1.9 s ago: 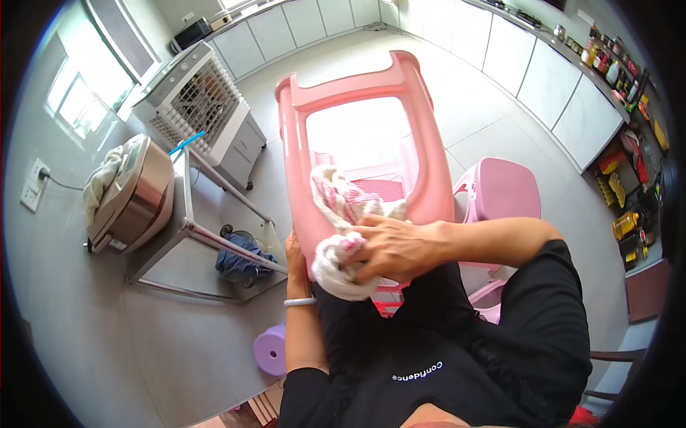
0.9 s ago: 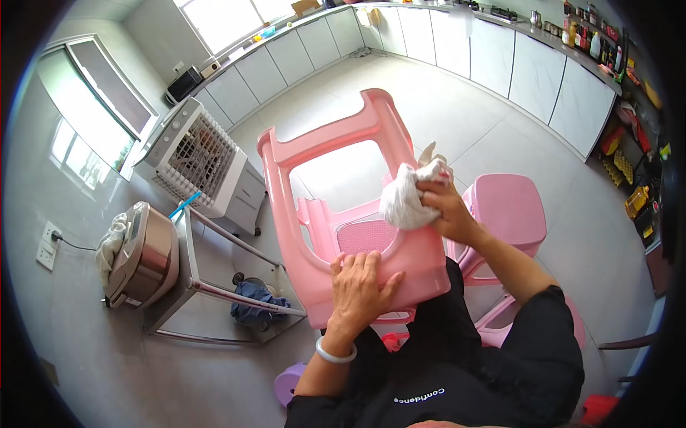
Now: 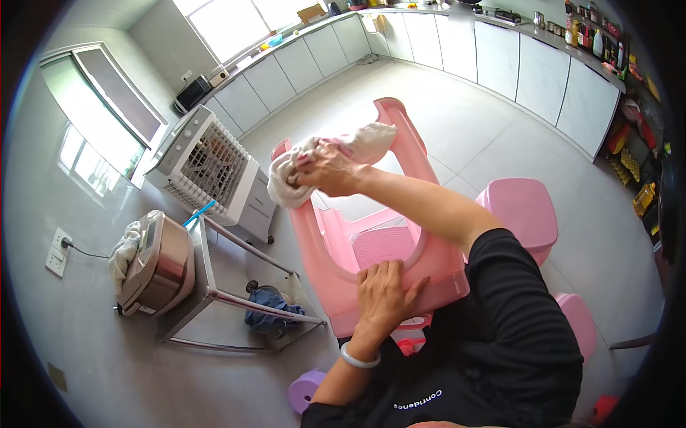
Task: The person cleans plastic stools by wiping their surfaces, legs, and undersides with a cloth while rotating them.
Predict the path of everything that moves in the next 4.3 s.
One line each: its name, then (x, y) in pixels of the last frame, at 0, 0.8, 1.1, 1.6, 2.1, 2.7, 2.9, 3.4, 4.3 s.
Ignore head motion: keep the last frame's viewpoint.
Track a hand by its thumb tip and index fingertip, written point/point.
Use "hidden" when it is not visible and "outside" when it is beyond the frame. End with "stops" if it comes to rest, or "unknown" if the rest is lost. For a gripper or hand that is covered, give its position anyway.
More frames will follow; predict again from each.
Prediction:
salmon-pink plastic stool: (373, 227) (369, 224) (363, 219) (365, 217) (367, 222) (366, 226) (367, 220) (386, 229) (357, 230)
white cloth with pink stripes: (313, 163) (393, 99) (397, 126) (460, 271) (462, 249) (463, 281) (476, 276) (492, 232) (289, 239)
left hand: (424, 278)/(401, 264) (420, 280)/(399, 264) (416, 278)/(395, 262) (403, 266)/(396, 260) (403, 266)/(395, 262) (401, 277)/(388, 266) (381, 283)/(368, 273) (323, 290)/(336, 295) (336, 282)/(306, 259)
right hand: (315, 181)/(295, 183) (406, 107)/(398, 90) (413, 144)/(406, 126) (462, 291)/(462, 271) (457, 259)/(449, 255) (463, 273)/(451, 275) (479, 269)/(467, 268) (492, 245)/(485, 235) (321, 266)/(301, 259)

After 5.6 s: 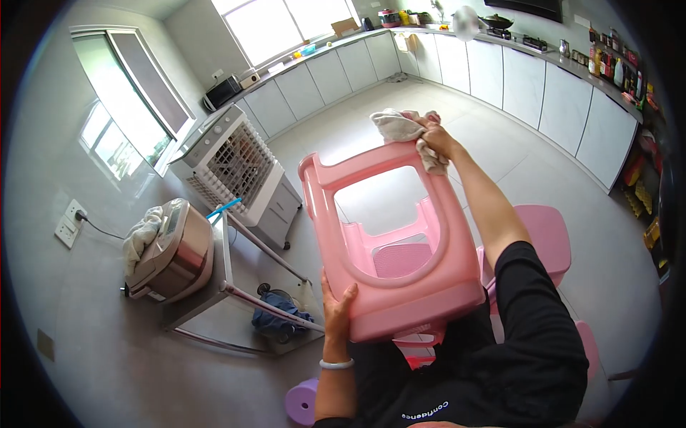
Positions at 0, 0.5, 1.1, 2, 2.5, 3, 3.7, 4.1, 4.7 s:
salmon-pink plastic stool: (390, 238) (394, 237) (392, 233) (394, 234) (387, 234) (392, 232) (397, 234) (396, 234) (400, 228)
white cloth with pink stripes: (409, 132) (423, 138) (403, 152) (321, 291) (311, 236) (376, 312) (398, 145) (394, 152) (396, 151)
left hand: (353, 285)/(327, 266) (356, 284)/(330, 264) (354, 285)/(328, 267) (331, 286)/(331, 271) (328, 284)/(336, 268) (334, 288)/(340, 272) (331, 284)/(336, 266) (331, 280)/(334, 265) (440, 288)/(424, 260)
right hand: (417, 138)/(408, 123) (441, 139)/(427, 126) (425, 185)/(415, 160) (338, 305)/(318, 308) (309, 255)/(299, 246) (414, 322)/(404, 314) (403, 132)/(402, 121) (410, 165)/(408, 134) (416, 163)/(413, 138)

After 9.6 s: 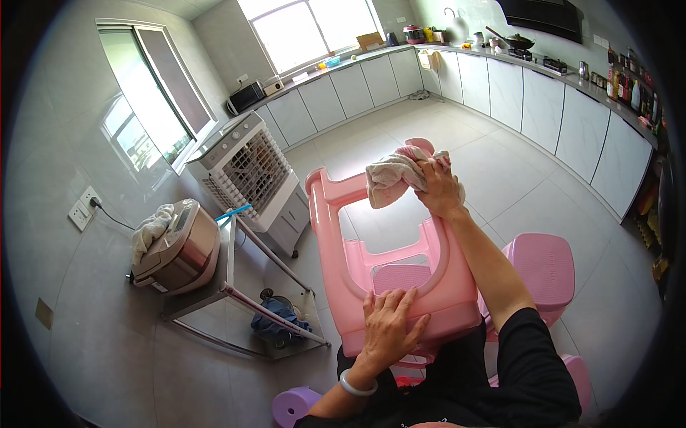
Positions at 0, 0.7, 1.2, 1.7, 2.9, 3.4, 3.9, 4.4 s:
white cloth with pink stripes: (401, 174) (401, 174) (401, 174) (401, 174) (401, 175) (423, 212) (443, 220) (409, 146)
right hand: (418, 189)/(418, 160) (418, 190)/(418, 157) (417, 190)/(419, 157) (417, 189)/(419, 160) (417, 189)/(418, 155) (439, 227)/(436, 203) (465, 229)/(463, 209) (414, 162)/(411, 138)

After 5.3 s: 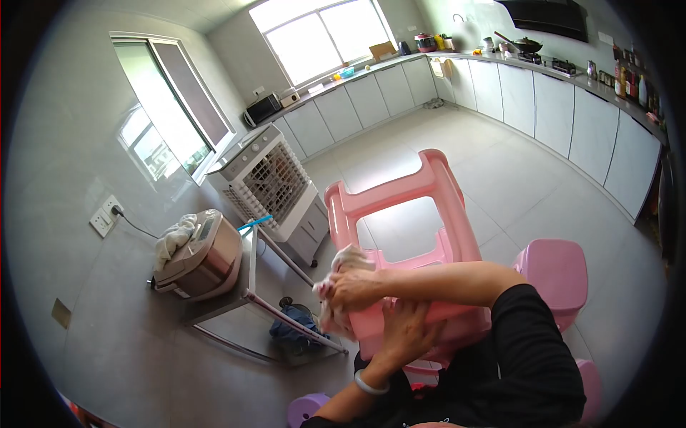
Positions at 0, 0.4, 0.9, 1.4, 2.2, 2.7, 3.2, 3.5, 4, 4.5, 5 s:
salmon-pink plastic stool: (407, 257) (414, 259) (416, 255) (414, 256) (420, 264) (420, 262) (416, 255) (412, 250) stops
white cloth with pink stripes: (341, 287) (343, 213) (447, 158) (448, 242) (456, 290) (459, 289) (505, 269) (467, 225) (436, 158) (444, 182) (454, 271)
right hand: (346, 306)/(341, 306) (363, 217)/(355, 210) (455, 169)/(449, 158) (471, 276)/(462, 260) (468, 319)/(465, 306) (470, 317)/(468, 304) (524, 288)/(527, 268) (472, 265)/(472, 239) (423, 184)/(442, 159) (438, 228)/(450, 204) (454, 311)/(462, 290)

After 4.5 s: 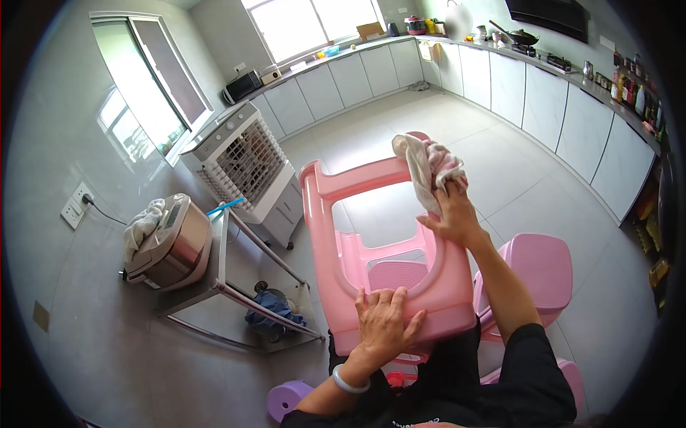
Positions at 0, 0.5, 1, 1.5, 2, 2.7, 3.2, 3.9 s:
white cloth with pink stripes: (430, 169) (437, 270) (467, 228) hidden hidden (491, 268) (483, 289) (306, 253)
left hand: (420, 313)/(404, 289) (421, 312)/(404, 288) (419, 313)/(403, 288) (417, 313)/(401, 288) (407, 322)/(392, 297) (333, 319)/(347, 308) (321, 299)/(324, 282) (343, 294)/(321, 264)
right hand: (421, 220)/(435, 193) (436, 314)/(446, 292) (472, 268)/(472, 255) (457, 303)/(458, 294) (463, 306)/(458, 302) (471, 299)/(491, 271) (459, 327)/(479, 297) (323, 278)/(316, 260)

